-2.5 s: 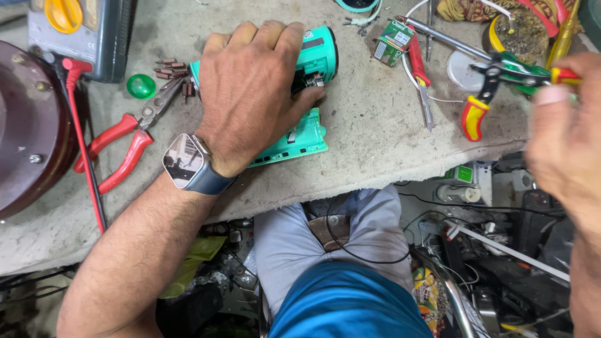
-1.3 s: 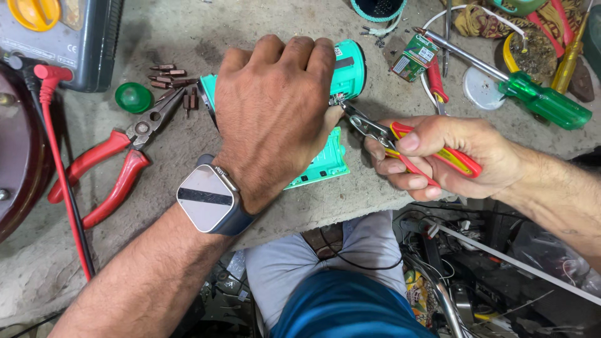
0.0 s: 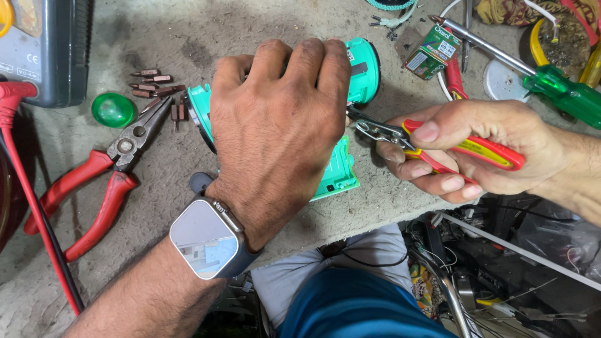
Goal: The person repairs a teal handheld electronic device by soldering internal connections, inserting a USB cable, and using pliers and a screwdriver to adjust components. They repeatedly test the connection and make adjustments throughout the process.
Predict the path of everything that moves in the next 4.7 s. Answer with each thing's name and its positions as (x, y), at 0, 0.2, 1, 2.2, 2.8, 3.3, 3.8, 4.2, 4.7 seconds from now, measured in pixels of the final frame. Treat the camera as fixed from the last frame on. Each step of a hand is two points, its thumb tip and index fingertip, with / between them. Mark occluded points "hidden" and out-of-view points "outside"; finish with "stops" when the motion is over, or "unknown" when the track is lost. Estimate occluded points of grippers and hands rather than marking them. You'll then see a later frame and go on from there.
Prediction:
red and yellow wire cutters: (423, 146) (421, 148) (412, 147) (537, 83) (543, 24) stops
red-handled craft knife: (455, 83) (455, 83) (455, 83) (455, 83) (469, 70) (546, 115) (481, 147) (456, 135) (451, 138)
left hand: (328, 93)/(331, 38) (326, 94)/(332, 37) (343, 128)/(331, 38) (351, 132)/(336, 59) (345, 118)/(330, 53) (347, 117)/(333, 53) (348, 121)/(333, 46) (350, 121)/(337, 41) (349, 120)/(337, 37)
right hand: (424, 129)/(418, 170) (421, 136)/(415, 164) (416, 163)/(422, 172) (516, 104)/(554, 32) (474, 80)/(477, 83) (472, 119)/(493, 104) (415, 119)/(448, 121) (390, 117)/(421, 118) (383, 117)/(414, 119)

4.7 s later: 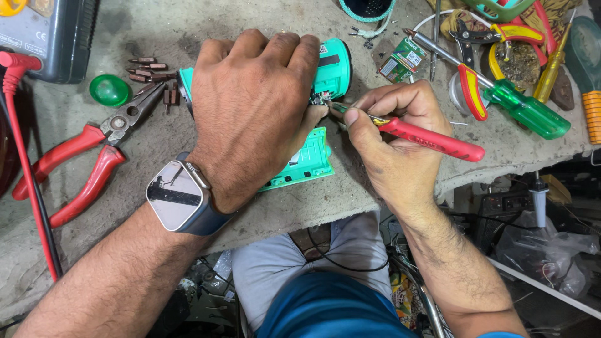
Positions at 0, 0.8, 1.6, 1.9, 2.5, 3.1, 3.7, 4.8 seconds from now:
red-handled craft knife: (409, 132) (400, 137) (461, 89) outside (458, 100) (437, 125) (413, 113) (468, 86)
left hand: (322, 114)/(309, 38) (317, 116)/(307, 41) (326, 109)/(303, 72) (324, 110)/(314, 70) (327, 108)/(313, 61) (326, 111)/(306, 68) (323, 105)/(306, 67) (323, 116)/(310, 62)
right hand: (352, 113)/(378, 115) (345, 115)/(371, 119) (397, 88)/(413, 66) (404, 17)/outside (403, 89)/(416, 72) (385, 108)/(386, 100) (365, 98)/(368, 94) (394, 85)/(406, 64)

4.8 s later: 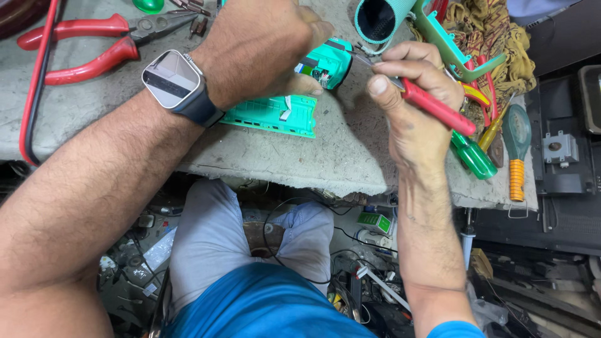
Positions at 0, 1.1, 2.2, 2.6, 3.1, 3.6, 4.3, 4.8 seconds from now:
red-handled craft knife: (419, 97) (387, 104) (378, 95) (362, 111) (355, 114) (408, 126) (378, 95) (376, 97)
right hand: (368, 81)/(380, 70) (337, 95)/(352, 91) (330, 89)/(342, 83) (326, 95)/(338, 88) (323, 96)/(333, 88) (356, 102)/(375, 105) (330, 87)/(349, 83) (331, 86)/(347, 88)

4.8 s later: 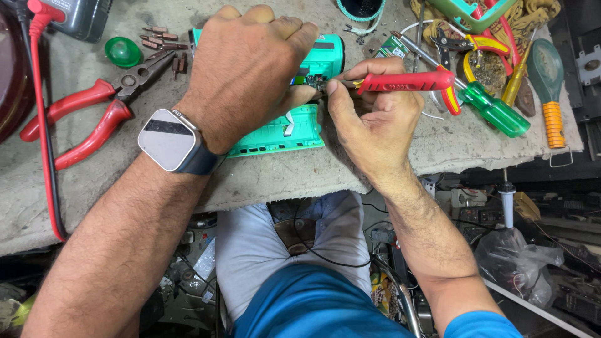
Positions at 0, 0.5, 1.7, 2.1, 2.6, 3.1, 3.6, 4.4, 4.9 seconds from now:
red-handled craft knife: (385, 83) (411, 65) (380, 111) (378, 112) (355, 124) (379, 123) (389, 120) (434, 23) (377, 52)
left hand: (306, 102)/(302, 40) (309, 98)/(302, 37) (306, 100)/(303, 27) (305, 99)/(305, 24) (303, 99)/(305, 25) (306, 99)/(304, 23) (306, 101)/(306, 25) (309, 94)/(313, 33) (314, 98)/(318, 38)
right hand: (334, 83)/(351, 80) (347, 72)/(375, 55) (328, 96)/(355, 97) (327, 97)/(354, 97) (318, 98)/(339, 99) (330, 94)/(357, 96) (339, 103)/(365, 107) (375, 50)/(406, 15) (336, 76)/(357, 55)

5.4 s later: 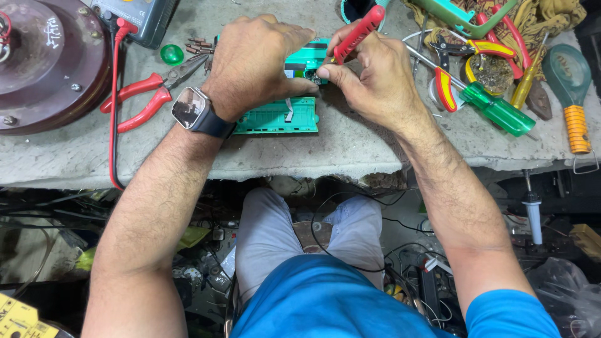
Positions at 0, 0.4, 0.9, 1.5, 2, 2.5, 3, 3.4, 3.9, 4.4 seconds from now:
red-handled craft knife: (349, 42) (346, 44) (347, 43) (344, 39) (353, 39) (348, 40) (348, 43) (354, 43) outside (553, 57)
left hand: (310, 94)/(312, 37) (309, 91)/(314, 42) (311, 91)/(314, 42) (312, 88)/(307, 50) (308, 90)/(309, 46) (310, 90)/(311, 47) (312, 90)/(309, 47) (311, 90)/(306, 52) (312, 90)/(310, 43) (299, 93)/(303, 39)
right hand: (322, 72)/(335, 49) (319, 73)/(332, 50) (321, 72)/(335, 50) (319, 64)/(334, 43) (323, 64)/(338, 49) (321, 67)/(335, 48) (322, 70)/(334, 52) (327, 68)/(338, 55) (531, 74)/(556, 66) (534, 56)/(550, 50)

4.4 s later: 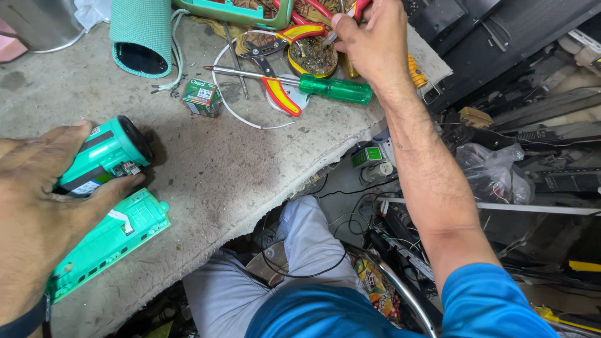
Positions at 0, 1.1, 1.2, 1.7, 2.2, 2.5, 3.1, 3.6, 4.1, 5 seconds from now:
red-handled craft knife: (353, 13) (360, 9) (359, 8) (359, 8) outside outside (369, 8) (382, 7) (318, 64) (204, 167)
left hand: (129, 180)/(84, 125) (129, 177)/(81, 119) (129, 177)/(79, 120) (128, 175)/(79, 119) (125, 175)/(75, 120) (126, 175)/(73, 119) (127, 175)/(76, 120) (128, 173)/(75, 114) (134, 171)/(86, 136) (138, 173)/(88, 136)
right hand: (338, 19)/(347, 8) (333, 25)/(344, 20) (331, 23)/(344, 21) (332, 25)/(345, 18) (340, 12)/(360, 1) (350, 9)/outside (335, 22)/(353, 17) (343, 15)/(364, 7) (288, 76)/(300, 73) (166, 167)/(168, 156)

